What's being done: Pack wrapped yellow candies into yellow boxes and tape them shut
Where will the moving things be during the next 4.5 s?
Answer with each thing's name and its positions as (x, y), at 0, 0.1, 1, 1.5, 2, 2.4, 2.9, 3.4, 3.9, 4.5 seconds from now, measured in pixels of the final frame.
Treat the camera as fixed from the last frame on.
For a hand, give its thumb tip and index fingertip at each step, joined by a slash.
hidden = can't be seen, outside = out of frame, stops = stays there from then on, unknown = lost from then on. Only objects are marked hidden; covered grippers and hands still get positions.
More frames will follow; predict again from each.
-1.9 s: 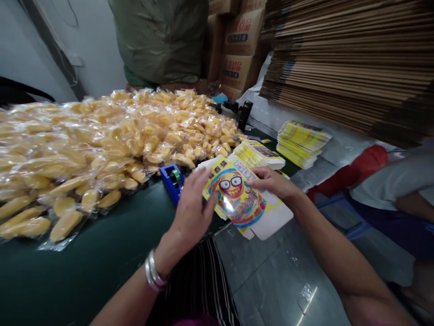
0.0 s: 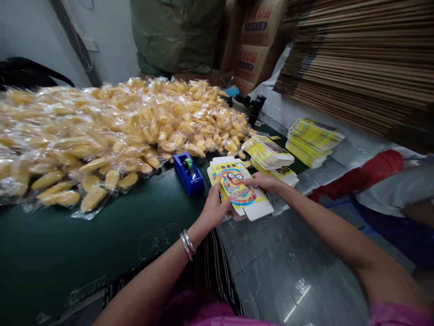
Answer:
stack of flat yellow boxes: (237, 187) (241, 194) (252, 197) (236, 188) (246, 229) (253, 198) (242, 180) (241, 185) stops
yellow printed candy box: hidden hidden hidden hidden hidden hidden hidden (241, 172) (165, 243) (141, 267)
right hand: (240, 183)/(242, 187) (244, 188)/(246, 192) (258, 194)/(251, 188) (269, 206)/(246, 175) (266, 203)/(264, 193) (274, 176)/(261, 172) (246, 172)/(246, 168) (248, 166)/(254, 161) (178, 235)/(181, 227) (149, 254)/(147, 226)

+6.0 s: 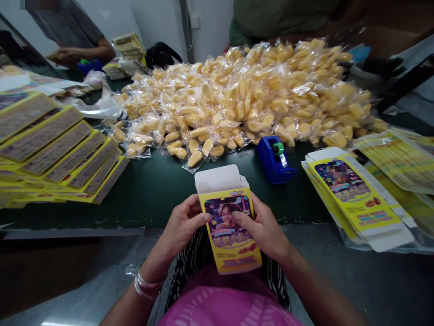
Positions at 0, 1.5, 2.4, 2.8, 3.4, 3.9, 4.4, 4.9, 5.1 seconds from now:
yellow printed candy box: (229, 225) (245, 263) (246, 271) (246, 272) (248, 268) (247, 269) (256, 258) (252, 256) (255, 259)
left hand: (214, 213)/(213, 198) (213, 223)/(217, 230) (222, 232)/(230, 221) (231, 222)/(231, 223) (224, 238)/(230, 219) (231, 229)/(234, 225) (245, 227)/(241, 230) (249, 223)/(246, 227) (251, 222)/(249, 227)
right hand: (230, 211)/(229, 199) (263, 228)/(259, 231) (263, 238)/(258, 228) (263, 236)/(261, 229) (263, 231)/(261, 227) (263, 232)/(261, 230) (281, 239)/(274, 237) (275, 168)/(292, 161) (287, 150)/(287, 165)

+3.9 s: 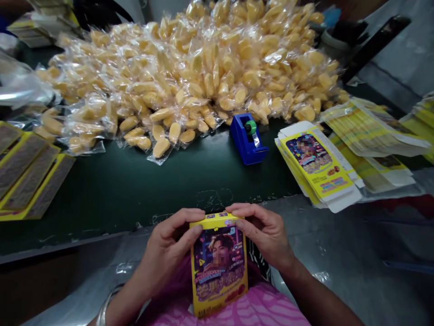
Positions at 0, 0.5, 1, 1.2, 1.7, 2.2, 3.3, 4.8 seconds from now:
yellow printed candy box: (218, 263) (228, 248) (225, 246) (226, 251) (220, 244) (223, 237) (226, 250) (236, 254)
strip of clear tape: hidden hidden hidden hidden (259, 134) (259, 157) (204, 152) (237, 206)
left hand: (202, 223)/(206, 219) (216, 219)/(216, 221) (220, 215)/(220, 217) (220, 215)/(222, 217) (212, 208)/(218, 211) (217, 202)/(221, 206) (209, 146)/(207, 149) (250, 207)/(234, 203)
right hand: (234, 221)/(232, 220) (251, 226)/(244, 225) (247, 152)/(264, 143) (257, 132)/(258, 147) (266, 140)/(264, 147) (255, 151)/(257, 160) (224, 224)/(229, 171) (230, 236)/(232, 206)

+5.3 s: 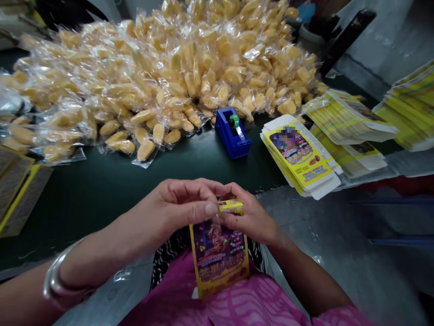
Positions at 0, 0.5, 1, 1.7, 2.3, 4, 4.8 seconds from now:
yellow printed candy box: (219, 249) (218, 252) (217, 253) (220, 250) (227, 243) (184, 171) (186, 178)
strip of clear tape: (216, 216) (216, 209) (218, 210) (218, 206) (220, 209) hidden hidden
wrapped yellow candy: (145, 150) (145, 150) (145, 150) (145, 150) (145, 150) (145, 150) (159, 171)
left hand: (220, 202)/(215, 209) (220, 202)/(218, 214) (228, 206)/(215, 206) (218, 204)/(216, 210) (226, 209)/(213, 212) unknown
right hand: (212, 221)/(218, 199) (210, 230)/(219, 208) (211, 231)/(219, 212) (208, 223)/(219, 203) (214, 220)/(223, 210) (207, 155)/(205, 157) (211, 195)/(198, 168)

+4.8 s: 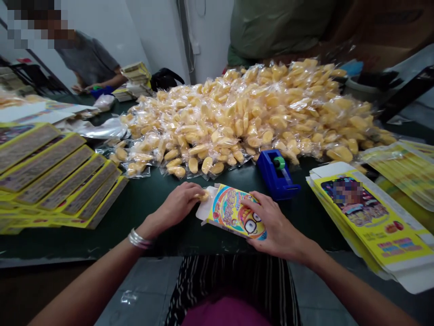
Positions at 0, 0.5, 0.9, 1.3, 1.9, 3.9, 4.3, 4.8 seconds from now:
stack of flat yellow boxes: (366, 217) (366, 217) (366, 217) (366, 217) (366, 217) (388, 209) (390, 210) (371, 208)
yellow printed candy box: (235, 212) (236, 210) (236, 212) (237, 211) (235, 211) (243, 199) stops
wrapped yellow candy: (203, 196) (206, 207) hidden hidden hidden hidden hidden hidden
wrapped yellow candy: (178, 171) (181, 170) (206, 202) hidden hidden hidden hidden hidden
wrapped yellow candy: (193, 165) (193, 165) (193, 165) (197, 176) hidden hidden hidden hidden
left hand: (203, 197)/(208, 199) (183, 175)/(187, 168) (204, 197)/(204, 200) (197, 179)/(199, 174) (201, 180)/(209, 166) (305, 221)/(305, 222) (385, 162)/(390, 158) (393, 197)/(386, 188)
right hand: (251, 233)/(241, 201) (253, 230)/(242, 200) (253, 231)/(241, 201) (255, 231)/(242, 201) (256, 233)/(241, 201) (396, 191)/(396, 185) (415, 287)/(405, 293) (373, 255)/(355, 244)

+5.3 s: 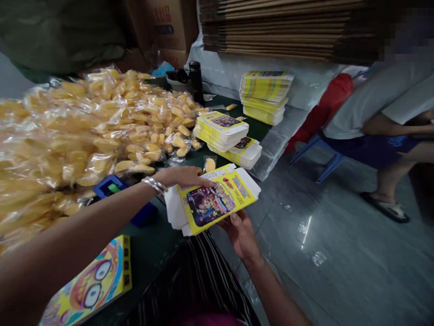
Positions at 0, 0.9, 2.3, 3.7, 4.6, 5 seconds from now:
stack of flat yellow boxes: (214, 197) (212, 215) (206, 185) (171, 209) stops
yellow printed candy box: (88, 285) (88, 285) (88, 285) (60, 316) (73, 312) (79, 302)
left hand: (214, 185)/(203, 183) (204, 200)/(201, 196) (183, 202)/(176, 190) outside outside outside
right hand: (231, 211)/(230, 202) (239, 197)/(223, 190) (205, 178)/(204, 167) outside/(52, 295) (109, 319)/(60, 288) (116, 310)/(72, 282)

